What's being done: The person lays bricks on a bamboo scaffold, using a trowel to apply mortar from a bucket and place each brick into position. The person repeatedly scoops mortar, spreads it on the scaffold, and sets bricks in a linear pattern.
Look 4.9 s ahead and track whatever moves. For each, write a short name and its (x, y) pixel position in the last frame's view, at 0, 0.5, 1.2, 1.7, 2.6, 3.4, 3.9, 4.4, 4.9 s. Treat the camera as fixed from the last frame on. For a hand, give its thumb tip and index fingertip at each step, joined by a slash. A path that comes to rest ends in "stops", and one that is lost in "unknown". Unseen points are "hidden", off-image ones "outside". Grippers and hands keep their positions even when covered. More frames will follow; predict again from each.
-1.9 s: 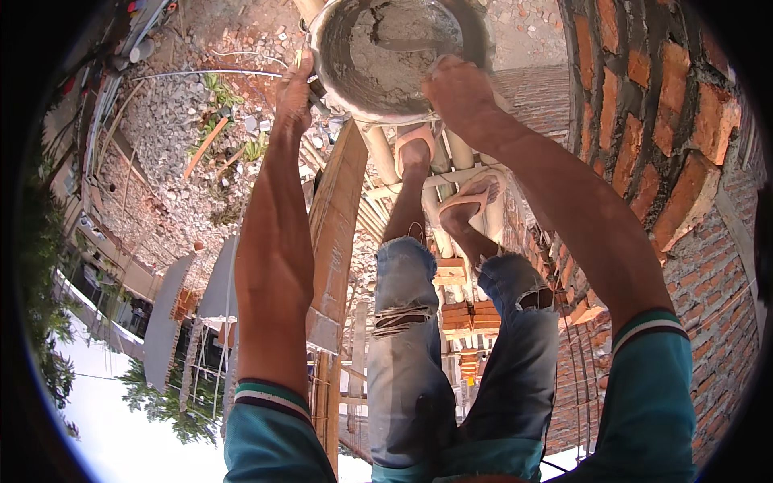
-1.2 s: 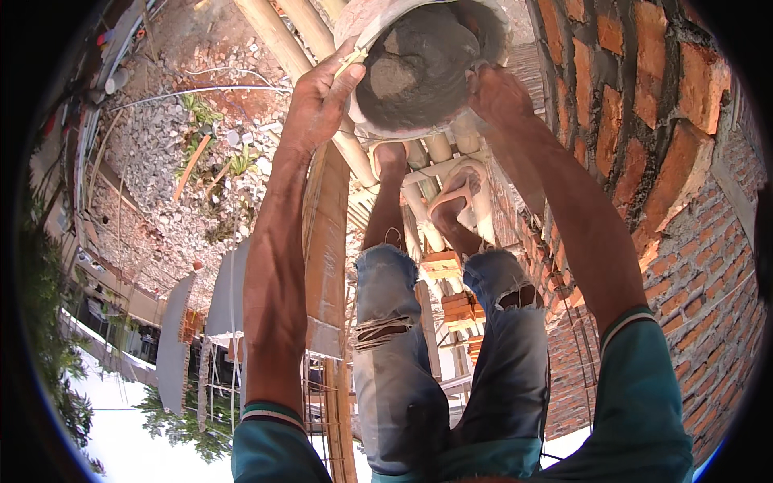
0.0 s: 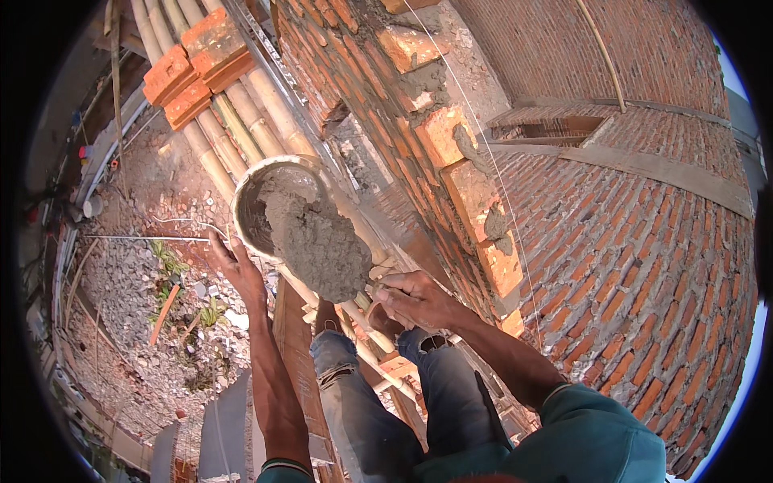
wooden-handled steel trowel: (338, 268) (535, 202) (511, 180) (536, 181) (509, 104) (504, 193) (527, 188) (533, 257) (423, 220)
left hand: (236, 239)/(215, 230) (409, 120)/(382, 101) (411, 114)/(384, 98) unknown
right hand: (381, 291)/(388, 308) (556, 238)/(550, 263) (521, 241)/(526, 216) (560, 229)/(563, 216) (563, 140)/(575, 154) (535, 221)/(542, 232) (559, 189)/(548, 203) (558, 252)/(550, 265) (417, 262)/(422, 265)

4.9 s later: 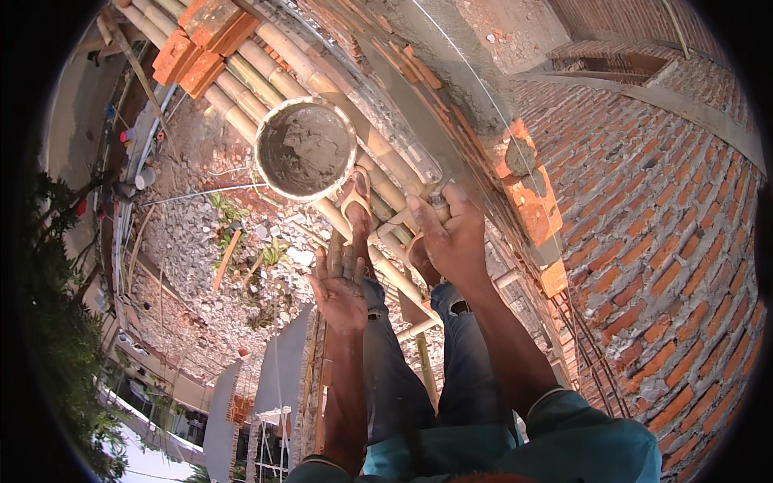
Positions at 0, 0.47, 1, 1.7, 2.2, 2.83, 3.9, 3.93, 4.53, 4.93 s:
round mortar bucket: (306, 149) (306, 149) (306, 149) (302, 150) (327, 155) (314, 152) (309, 155) stops
wooden-handled steel trowel: (429, 151) (502, 189) (457, 136) (334, 134) (356, 161) (318, 166) (568, 206) (572, 202) (554, 216) (557, 198)
left hand: (303, 275)/(319, 247) (286, 261)/(300, 241) (274, 244)/(284, 232) (271, 145)/(281, 145) (294, 146)/(298, 138) (253, 166)/(269, 170) (486, 167)/(459, 131) (486, 167)/(459, 131) (516, 198)/(485, 162) (510, 204)/(481, 163)
right hand: (421, 200)/(430, 202) (473, 228)/(475, 234) (426, 186)/(437, 196) (367, 164)/(368, 159) (377, 175)/(388, 167) (347, 183)/(357, 191) (561, 251)/(567, 251) (563, 252)/(568, 250) (577, 257)/(575, 261) (590, 244)/(588, 251)

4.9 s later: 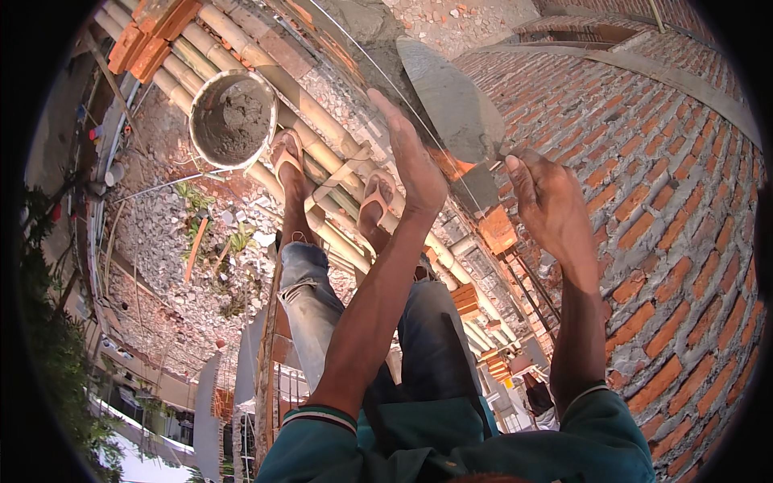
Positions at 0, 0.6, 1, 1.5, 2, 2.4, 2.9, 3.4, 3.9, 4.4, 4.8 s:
wooden-handled steel trowel: (463, 115) (492, 163) (508, 94) (517, 169) (386, 122) (445, 206) (249, 134) (243, 128) stops
left hand: (393, 119)/(374, 91) (338, 100)/(313, 81) (264, 251)/(287, 214) (261, 284)/(283, 252) (253, 280)/(275, 250) (258, 265)/(284, 236) (189, 230)/(219, 200) (264, 150)/(302, 146) (229, 218)/(258, 190) (190, 200)/(201, 172) (166, 230)/(172, 200)
right hand: (515, 167)/(518, 181) (536, 177)/(523, 193) (483, 70)/(486, 88) (519, 252)/(514, 252) (366, 161)/(377, 162) (430, 231)/(438, 227) (244, 175)/(249, 176) (389, 275)/(389, 274) (406, 264)/(413, 258) (291, 80)/(305, 74) (191, 3)/outside

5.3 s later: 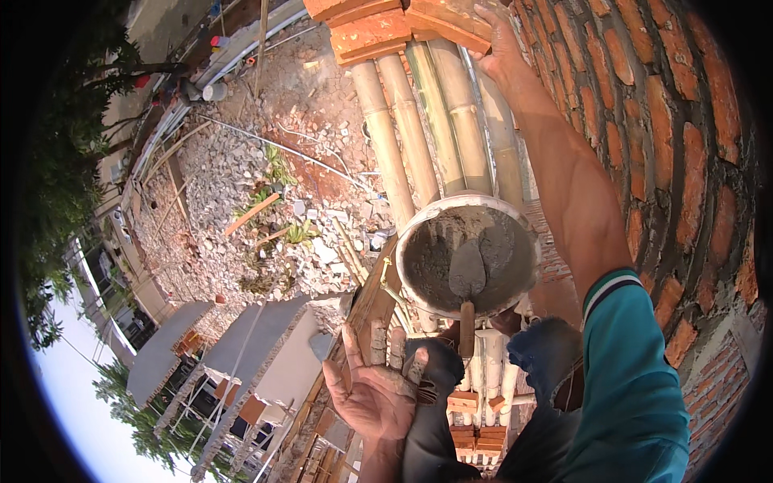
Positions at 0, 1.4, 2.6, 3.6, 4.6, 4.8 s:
dark-stained red brick: (449, 24) (484, 174) stops
red brick: hidden (436, 44) (475, 150) stops
red brick: hidden hidden (454, 72) (480, 129) stops
red brick: hidden hidden hidden (381, 47) (381, 81) (407, 142)
right hand: (474, 4)/(475, 16) (462, 68)/(453, 32) (457, 77)/(448, 48) (392, 35)/(403, 23) (395, 109)/(374, 64) (416, 158)/(398, 125)

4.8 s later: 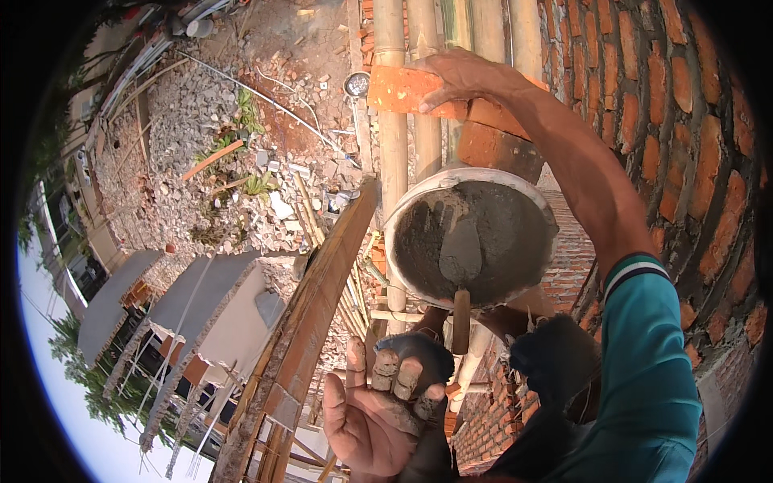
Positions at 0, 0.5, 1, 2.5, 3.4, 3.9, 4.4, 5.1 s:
red brick: (417, 93) (402, 142) (398, 118) (710, 331) (710, 369) (686, 409) stops
red brick: hidden (400, 169) (401, 145) (385, 455) (423, 473) outside (640, 421) (638, 396)
left hand: (323, 378)/(356, 335) (353, 392)/(381, 360) (345, 396)/(365, 366) (347, 435)/(416, 431) (386, 465)/(446, 440) outside outside/(451, 459) (406, 469)/(432, 443)
right hand: (424, 113)/(408, 74) (438, 163)/(411, 114) (431, 151)/(423, 109) (678, 368)/(720, 339) (709, 386)/(734, 357) outside (628, 435)/(666, 412) (613, 411)/(659, 402)

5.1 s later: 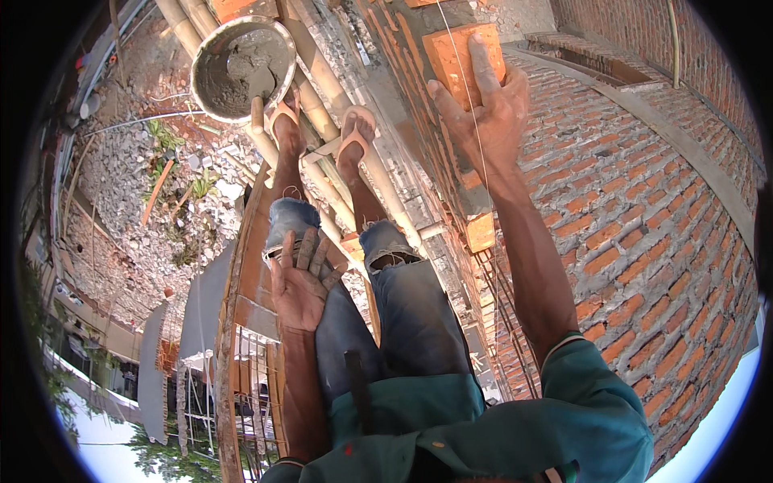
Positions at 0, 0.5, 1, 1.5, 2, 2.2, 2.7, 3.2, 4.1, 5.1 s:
wooden-handled steel trowel: (261, 85) (261, 85) (261, 85) (261, 85) (261, 85) (261, 85) (261, 85) (261, 87) (593, 86) outside
red brick: (425, 2) (425, 2) (425, 2) (425, 2) outside outside outside outside outside outside
red brick: (466, 68) (451, 64) (455, 76) (459, 75) (466, 91) stops
left hand: (271, 260)/(293, 231) (267, 258)/(289, 230) (247, 255)/(268, 225) (259, 244)/(279, 219) (244, 242)/(265, 219) (242, 240)/(265, 217) (234, 236)/(259, 215) (218, 231)/(240, 211) outside (432, 53)/outside
right hand: (436, 94)/(477, 43) (432, 95)/(457, 50) (529, 139)/(545, 123) (446, 136)/(472, 92) (410, 11)/outside (408, 5)/outside (408, 6)/outside (249, 112)/(284, 110) (522, 152)/(543, 139) (462, 9)/(459, 11)

